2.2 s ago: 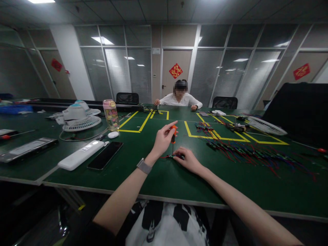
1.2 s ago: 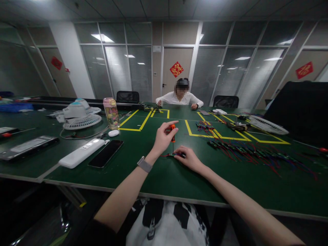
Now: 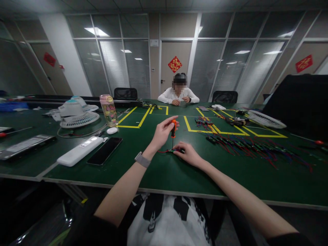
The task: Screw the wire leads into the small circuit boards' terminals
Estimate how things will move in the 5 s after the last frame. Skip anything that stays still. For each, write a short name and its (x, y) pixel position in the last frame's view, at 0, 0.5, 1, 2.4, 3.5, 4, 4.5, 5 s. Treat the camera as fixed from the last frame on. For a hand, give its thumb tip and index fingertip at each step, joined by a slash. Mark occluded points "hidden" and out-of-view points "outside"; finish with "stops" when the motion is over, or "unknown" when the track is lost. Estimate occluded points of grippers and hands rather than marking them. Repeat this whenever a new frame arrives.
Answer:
left hand: (175, 124)/(178, 118) (177, 126)/(178, 118) (173, 123)/(177, 116) (176, 125)/(178, 121) (120, 143)/(116, 140) unknown
right hand: (174, 152)/(172, 151) (174, 152)/(172, 151) (174, 152)/(172, 151) (170, 138)/(172, 136) (172, 137)/(173, 137) (172, 137)/(173, 137) (172, 137)/(171, 136) (172, 138)/(170, 138)

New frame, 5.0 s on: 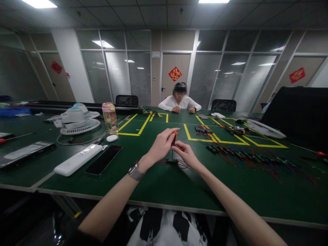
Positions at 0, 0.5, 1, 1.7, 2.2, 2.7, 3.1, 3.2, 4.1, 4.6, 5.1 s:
left hand: (175, 135)/(181, 130) (176, 132)/(176, 130) (174, 134)/(178, 127) (172, 132)/(175, 127) (170, 131)/(173, 127) (172, 133)/(175, 126) (173, 132)/(177, 126) stops
right hand: (172, 148)/(170, 148) (173, 163)/(173, 162) stops

